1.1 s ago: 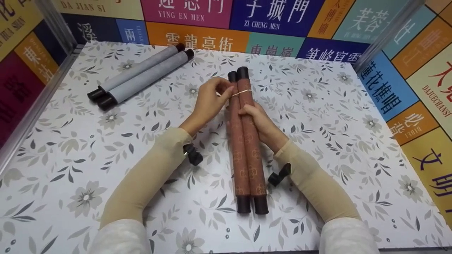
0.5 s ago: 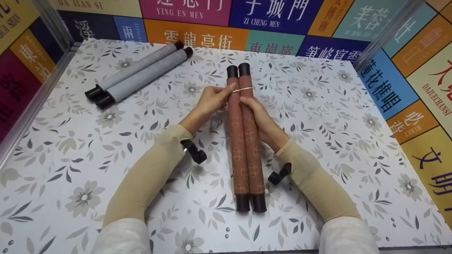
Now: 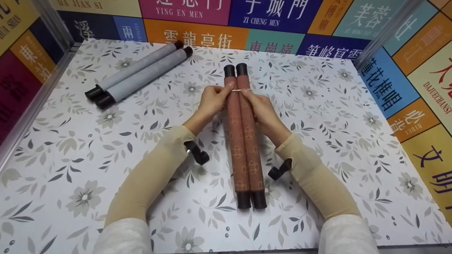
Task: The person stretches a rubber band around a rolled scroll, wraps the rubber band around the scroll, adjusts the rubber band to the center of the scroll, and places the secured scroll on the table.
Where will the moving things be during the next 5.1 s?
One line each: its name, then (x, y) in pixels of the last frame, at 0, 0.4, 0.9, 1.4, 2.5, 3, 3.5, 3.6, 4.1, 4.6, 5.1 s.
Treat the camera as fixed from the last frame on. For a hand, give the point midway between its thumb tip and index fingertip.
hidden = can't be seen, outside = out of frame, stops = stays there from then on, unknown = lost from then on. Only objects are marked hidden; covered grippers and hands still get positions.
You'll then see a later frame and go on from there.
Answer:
brown patterned scroll: (243, 132) (238, 123) (239, 118) (240, 114) (239, 113) (239, 101) (239, 101) (240, 102) (240, 104) stops
pale rubber band: (239, 90) (236, 80) (238, 75) (237, 75) (239, 76) (238, 70) (242, 72) (239, 77) (242, 77) (238, 84) (242, 90)
left hand: (236, 86) (234, 78) (238, 77) (244, 82) (242, 67) (246, 75) (247, 68) (248, 78) (246, 67) (247, 83) (247, 86)
right hand: (245, 93) (236, 108) (238, 104) stops

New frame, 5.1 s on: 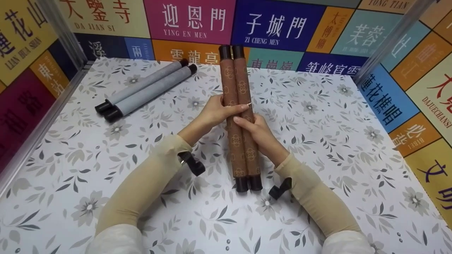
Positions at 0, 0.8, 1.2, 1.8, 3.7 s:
brown patterned scroll: (240, 120) (244, 121) (243, 120) (244, 122) (249, 175)
left hand: (247, 101) (249, 96) (250, 96) (249, 113) (262, 152)
right hand: (238, 115) (252, 99) (249, 103) (257, 100) unknown

